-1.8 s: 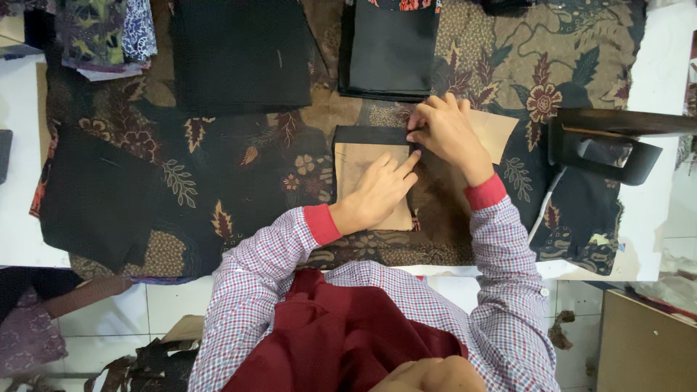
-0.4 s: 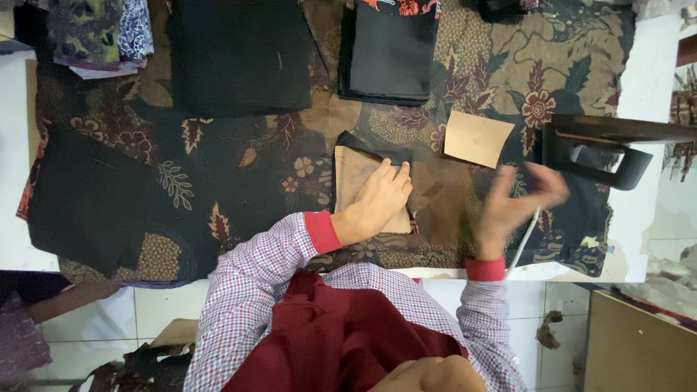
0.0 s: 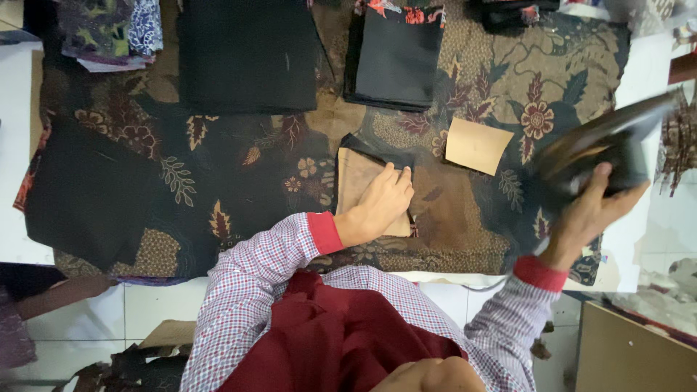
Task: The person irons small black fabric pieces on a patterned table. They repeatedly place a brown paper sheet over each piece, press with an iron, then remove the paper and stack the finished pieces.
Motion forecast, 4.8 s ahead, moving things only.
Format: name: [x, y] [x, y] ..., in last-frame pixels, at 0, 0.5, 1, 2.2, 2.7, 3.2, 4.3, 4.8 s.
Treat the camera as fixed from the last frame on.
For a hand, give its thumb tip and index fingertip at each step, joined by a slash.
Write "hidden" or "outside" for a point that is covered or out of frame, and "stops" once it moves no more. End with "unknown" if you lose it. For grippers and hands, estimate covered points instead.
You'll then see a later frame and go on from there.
clothes iron: [594, 158] [460, 205] [462, 192] stops
large brown paper sheet: [370, 192] [372, 193] [378, 204] [369, 196] [371, 198] [380, 199] stops
black fabric piece with orange trim: [370, 150] [373, 152] [372, 157] [358, 156] [358, 154] [357, 148] [347, 156] [352, 153]
left hand: [398, 199]/[408, 180] [400, 203]/[406, 184] [375, 177]/[377, 168] [342, 176]/[336, 155] [339, 176]/[342, 156] [344, 181]/[347, 159] [346, 183]/[345, 169] [341, 183]/[339, 167]
right hand: [596, 165]/[627, 157] [439, 189]/[467, 182] [423, 185]/[445, 149] [369, 198]/[357, 173] [366, 198]/[356, 174] [364, 155]/[362, 136] [352, 156]/[349, 149] [351, 176]/[340, 158]

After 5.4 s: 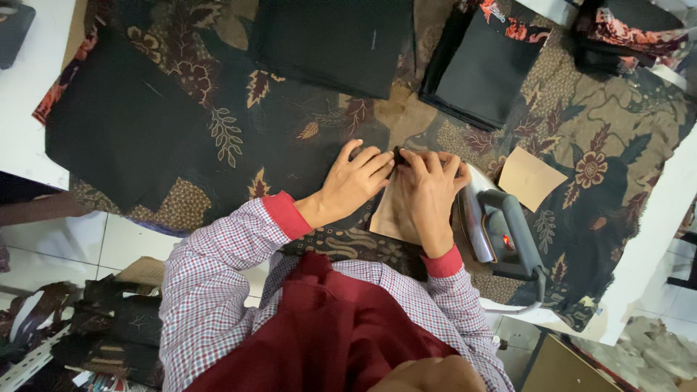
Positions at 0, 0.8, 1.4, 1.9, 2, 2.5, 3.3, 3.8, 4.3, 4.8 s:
clothes iron: [494, 222] [494, 222] [489, 210] [462, 168] [457, 164] [450, 150] [447, 145] [447, 143] [455, 166] [636, 218]
black fabric piece with orange trim: [402, 156] [414, 155] [427, 163] [403, 156] [398, 155] [454, 207] stops
left hand: [385, 183]/[391, 161] [388, 181]/[388, 174] [385, 183]/[389, 177] [383, 187]/[392, 178] [384, 189]/[391, 180] [386, 192]/[393, 180] [378, 204]/[389, 184] [385, 216]/[395, 192] [395, 214]/[402, 206] [399, 220]/[406, 214]
right hand: [403, 169]/[406, 151] [405, 180]/[399, 159] [482, 195]/[516, 207] [438, 163]/[476, 164] [434, 162]/[471, 161] [425, 156]/[459, 147] [423, 157]/[453, 139] [420, 168]/[438, 141] [429, 189]/[447, 166] [634, 231]/[638, 224]

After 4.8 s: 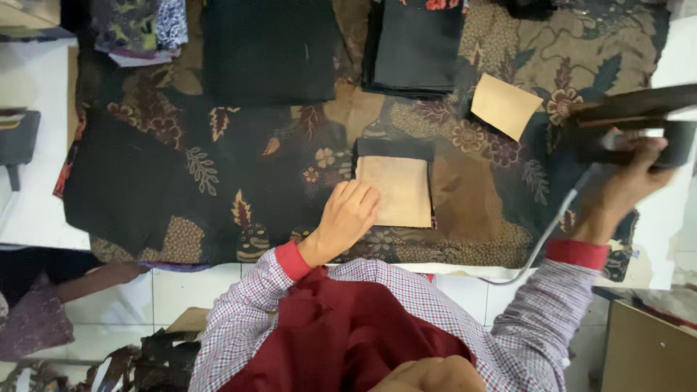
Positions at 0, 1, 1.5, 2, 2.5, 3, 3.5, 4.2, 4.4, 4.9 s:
clothes iron: [632, 128] [610, 134] stops
large brown paper sheet: [394, 192] [394, 192] [394, 192] [394, 192] [394, 192] [389, 190] [501, 105] stops
small brown paper sheet: [505, 106] [396, 151] [404, 146] [374, 150] [511, 158] [519, 165] stops
black fabric piece with orange trim: [394, 149] [394, 149] [394, 149] [394, 149] [394, 149] [400, 147] [391, 179] stops
left hand: [374, 209]/[376, 201] [372, 203]/[377, 197] [370, 209]/[376, 199] [377, 213]/[377, 205] [379, 194]/[378, 180] [362, 157]/[372, 147] [337, 187]/[336, 181] [342, 209]/[344, 201] [339, 212]/[345, 205] [344, 209]/[348, 203]
right hand: [640, 143]/[648, 136] [393, 172]/[379, 141] [411, 166]/[388, 142] [374, 172]/[358, 150] [477, 176]/[492, 145] [416, 231]/[406, 214] [503, 173]/[508, 154] [423, 216]/[421, 204] [422, 216]/[421, 205] [410, 226]/[419, 207]

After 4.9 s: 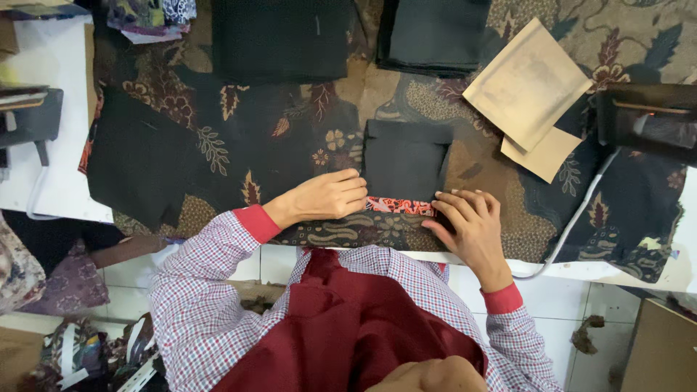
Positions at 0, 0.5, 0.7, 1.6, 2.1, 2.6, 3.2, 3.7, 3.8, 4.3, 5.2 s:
black fabric piece with orange trim: [405, 168] [413, 162] [440, 105] outside outside outside [460, 2] outside stops
left hand: [357, 202]/[361, 196] [375, 154]/[375, 147] [393, 63]/[393, 59] outside [426, 62]/[425, 43] [423, 19]/[425, 12] [424, 21]/[433, 13] outside outside outside outside
right hand: [426, 222]/[436, 203] [464, 182]/[464, 173] [507, 86]/[508, 79] outside [483, 64]/[495, 45] [495, 26]/[497, 9] outside outside outside outside outside

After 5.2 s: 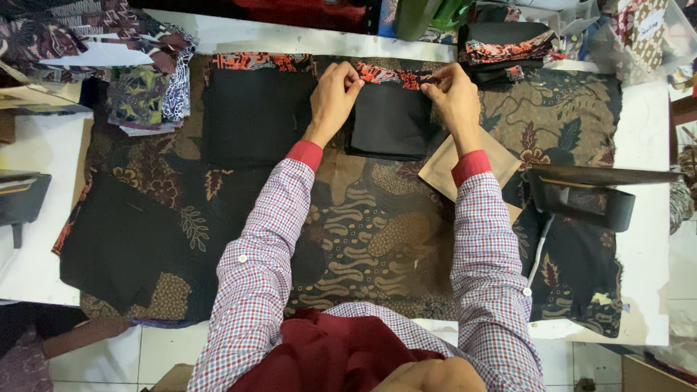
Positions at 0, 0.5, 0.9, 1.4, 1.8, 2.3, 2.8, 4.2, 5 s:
clothes iron: [583, 194] [583, 194] [583, 194] [583, 194] [583, 194] [583, 194] [583, 194] [444, 258] [574, 193]
black fabric piece with orange trim: [392, 109] [394, 110] [394, 111] [395, 113] [382, 118] [370, 115] stops
black fabric piece with orange trim: [258, 110] [258, 110] [258, 110] [258, 110] [258, 110] [265, 118] [278, 153] [360, 237] [356, 238]
left hand: [362, 80]/[353, 81] [361, 82]/[352, 83] [358, 83]/[350, 83] [387, 103]/[388, 72] [384, 115]/[378, 78] [292, 74]/[291, 65] [316, 121]/[311, 119] [370, 190]/[365, 188] [354, 204]/[357, 193]
right hand: [423, 86]/[439, 77] [423, 86]/[438, 83] [433, 80]/[442, 66] [400, 108]/[412, 78] [394, 116]/[412, 79] [469, 219]/[486, 194] [558, 216]/[601, 210] [425, 256]/[449, 253] [558, 225]/[584, 224]

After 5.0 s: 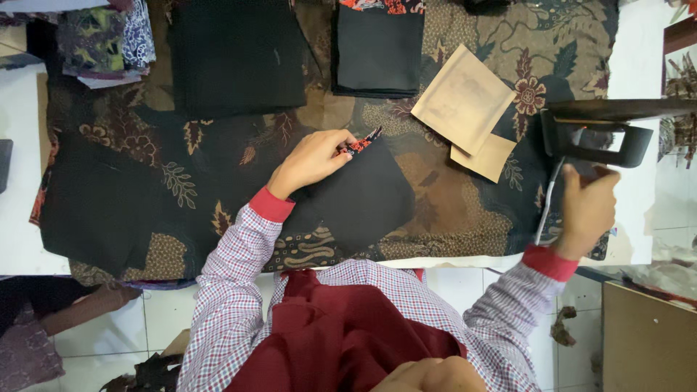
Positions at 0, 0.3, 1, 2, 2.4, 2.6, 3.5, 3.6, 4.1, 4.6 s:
clothes iron: [597, 131] [560, 125] stops
large brown paper sheet: [464, 100] [464, 96] [464, 96] [363, 175] stops
black fabric piece with orange trim: [354, 194] [363, 168] [362, 167] [359, 128] stops
left hand: [350, 155]/[352, 141] [371, 136]/[377, 124] [369, 217]/[372, 212] [339, 205]/[334, 151] stops
right hand: [570, 164]/[598, 163] [454, 148]/[473, 127] [487, 154]/[482, 130] [382, 220]/[370, 197] [391, 207]/[386, 184] stops

